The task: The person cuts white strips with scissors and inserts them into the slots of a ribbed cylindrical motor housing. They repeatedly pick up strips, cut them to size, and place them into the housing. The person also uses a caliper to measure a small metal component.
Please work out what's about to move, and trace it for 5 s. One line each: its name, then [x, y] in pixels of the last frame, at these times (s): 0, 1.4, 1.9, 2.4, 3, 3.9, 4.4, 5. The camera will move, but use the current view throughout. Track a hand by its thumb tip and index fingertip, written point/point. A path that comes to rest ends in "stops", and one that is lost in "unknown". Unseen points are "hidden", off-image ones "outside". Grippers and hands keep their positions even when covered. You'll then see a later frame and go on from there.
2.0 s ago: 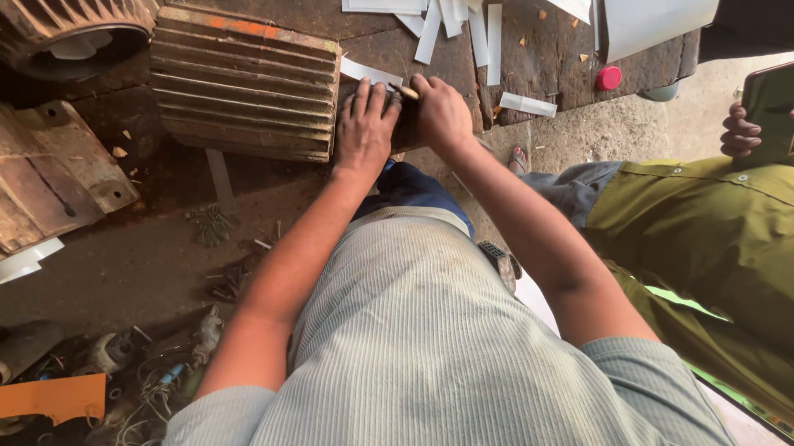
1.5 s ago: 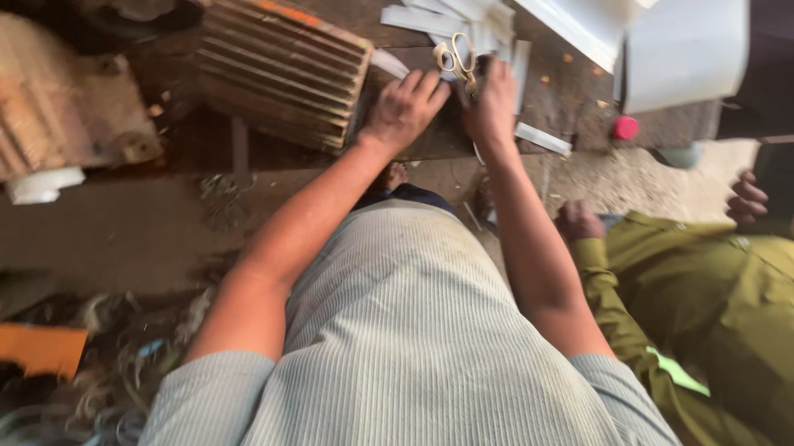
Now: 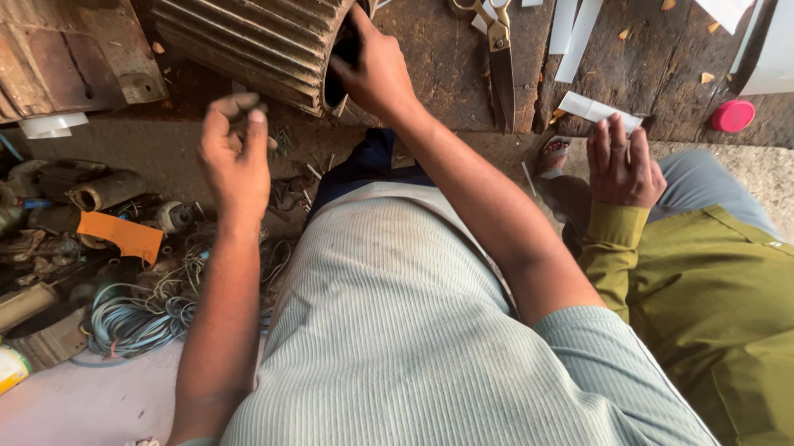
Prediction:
ribbed motor housing with orange paint mark: [258, 37] [267, 35] [262, 26] [273, 29] [254, 8] stops
white insulation strip with folded ends: hidden hidden hidden [435, 32] [414, 70] [367, 153] [360, 146] [362, 117]
left hand: [259, 115]/[252, 101] [148, 10]/outside [147, 2]/outside [155, 6]/outside [400, 141]/[409, 117] [373, 130]/[374, 109] [365, 159]/[362, 134] [350, 111]/[329, 84]
right hand: [329, 60]/[339, 7] [334, 78]/[333, 41] [402, 16]/outside [406, 115]/[412, 75] [428, 142]/[433, 121] [384, 132]/[391, 112] [372, 156]/[380, 141] [419, 143]/[425, 119]

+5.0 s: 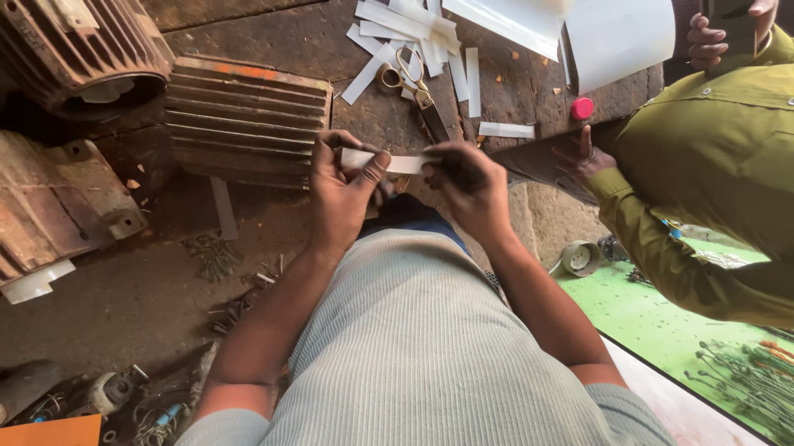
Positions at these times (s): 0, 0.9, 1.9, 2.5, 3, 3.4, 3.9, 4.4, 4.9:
brass-handled scissors: [423, 98] [423, 98] [424, 102] [443, 135] [442, 147] [464, 152] [434, 135] [433, 130] [436, 107]
white insulation strip with folded ends: [387, 162] [407, 173] [360, 120] [365, 119] [380, 124] [412, 153] [358, 124] stops
left hand: [384, 157]/[360, 146] [405, 160]/[404, 151] [400, 138]/[398, 126] [391, 149]/[397, 120] [410, 151]/[413, 150] [409, 136]/[404, 134] [391, 136]/[390, 128] [386, 144]/[387, 132] [397, 136]/[403, 126]
right hand: [430, 170]/[431, 150] [419, 171]/[426, 162] [412, 102]/[424, 74] [413, 123]/[415, 113] [408, 127]/[408, 142] [427, 137]/[430, 130] [402, 120]/[412, 108] [406, 118]/[400, 100] [405, 93]/[415, 79]

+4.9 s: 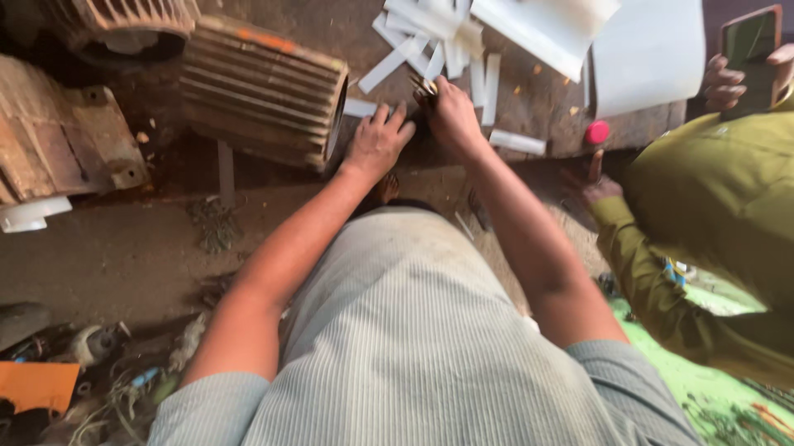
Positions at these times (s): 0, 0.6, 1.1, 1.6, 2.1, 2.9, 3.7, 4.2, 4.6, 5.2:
ribbed motor housing with orange paint mark: [264, 93] [264, 93] [273, 112] [270, 113] [251, 111] [252, 106] [250, 102] [261, 100] [277, 89] [284, 60]
brass-handled scissors: [447, 109] [454, 91] stops
white insulation strip with folded ends: [366, 110] [399, 125] [371, 129] [348, 133] [329, 135] hidden hidden [382, 112] [362, 150] [326, 35]
left hand: [403, 130]/[410, 121] [386, 115]/[382, 110] [274, 98]/[232, 61] [269, 103]/[222, 61] [173, 69]/[152, 68] [174, 75]/[152, 71] [170, 62]/[181, 70] [213, 123]/[191, 91] [229, 111]/[192, 89] unknown
right hand: [417, 90]/[429, 77] [396, 137]/[398, 108] [324, 134]/[325, 121] [316, 133]/[327, 96] [335, 140]/[339, 121] [319, 141]/[319, 108] [338, 150]/[332, 126] [383, 181]/[382, 155] [379, 154]/[381, 147] outside

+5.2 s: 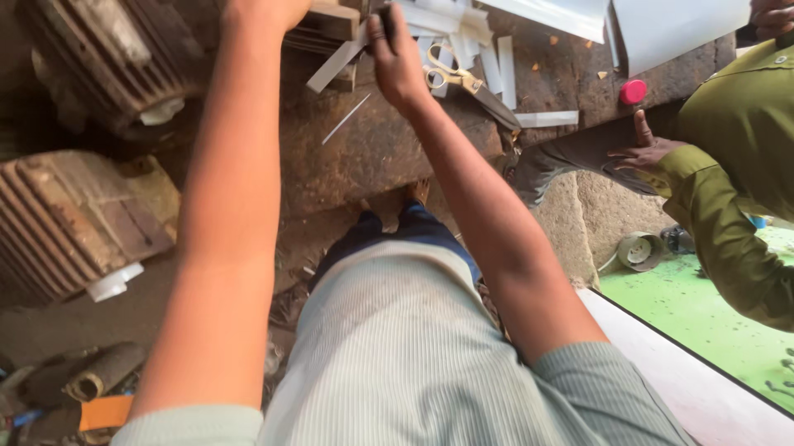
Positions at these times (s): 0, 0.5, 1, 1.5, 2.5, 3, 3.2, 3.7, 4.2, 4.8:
ribbed motor housing with orange paint mark: [301, 91] [301, 66] [305, 137] [299, 126] stops
white insulation strip with folded ends: [337, 62] [350, 155] [433, 196] [459, 210] [453, 210] [416, 213] [421, 202] [432, 194] [422, 206] [443, 181]
right hand: [362, 16]/[370, 10] [368, 113]/[364, 109] [448, 169]/[446, 162] [476, 208]/[475, 191] [457, 186]/[454, 171] [424, 213]/[427, 197] [429, 206]/[436, 194] [450, 194]/[451, 178] [435, 196]/[442, 188] [457, 171]/[459, 160]

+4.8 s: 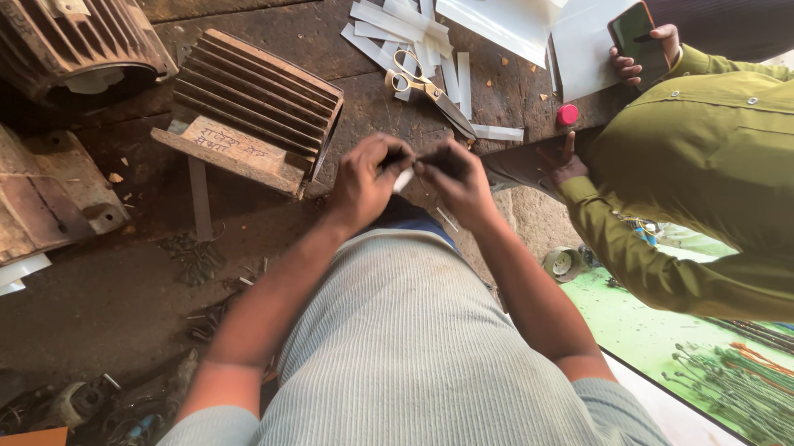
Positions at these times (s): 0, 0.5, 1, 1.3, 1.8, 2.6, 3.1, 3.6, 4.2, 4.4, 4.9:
brass-handled scissors: [432, 90] [444, 110] [446, 148] [445, 130] [465, 149] [441, 153] [443, 91] stops
white insulation strip with folded ends: [404, 178] [370, 126] [371, 123] [363, 127] [419, 149] [373, 115] [364, 117] [360, 173] [342, 157] [336, 152] [322, 139]
left hand: [409, 160]/[408, 155] [402, 143]/[407, 118] [401, 149]/[403, 132] [398, 141]/[418, 124] [419, 135]/[411, 130] [391, 146]/[403, 128] [410, 121]/[423, 107] [351, 174]/[352, 167] [295, 215]/[289, 206] [250, 202]/[241, 191] [163, 74]/[176, 69]
right hand: [418, 169]/[420, 159] [423, 104]/[426, 87] [425, 137]/[415, 119] [416, 110]/[422, 118] [427, 137]/[430, 128] [420, 136]/[417, 122] [430, 96]/[450, 66] [374, 183]/[367, 162] [318, 143]/[323, 113] [326, 144]/[324, 118] [328, 155]/[328, 133]

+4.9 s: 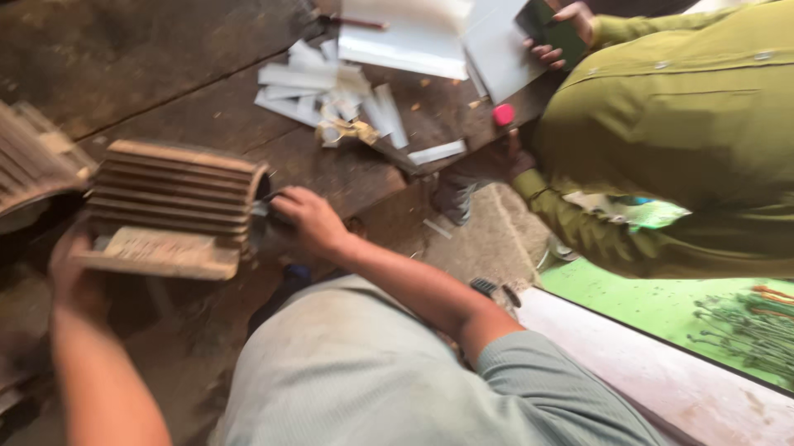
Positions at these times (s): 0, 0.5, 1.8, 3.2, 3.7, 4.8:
ribbed motor housing with orange paint mark: [176, 207] [188, 201] [195, 181] [86, 225] outside [22, 211]
white insulation strip with folded ends: [261, 208] hidden [279, 149] hidden hidden hidden
left hand: [80, 196]/[97, 183] [96, 179]/[134, 179] [25, 268]/outside outside outside outside
right hand: [271, 221]/[265, 200] [257, 221]/[242, 200] [289, 171]/[289, 158] [103, 216]/[91, 193] [67, 208]/[81, 183] [81, 187]/[92, 180]

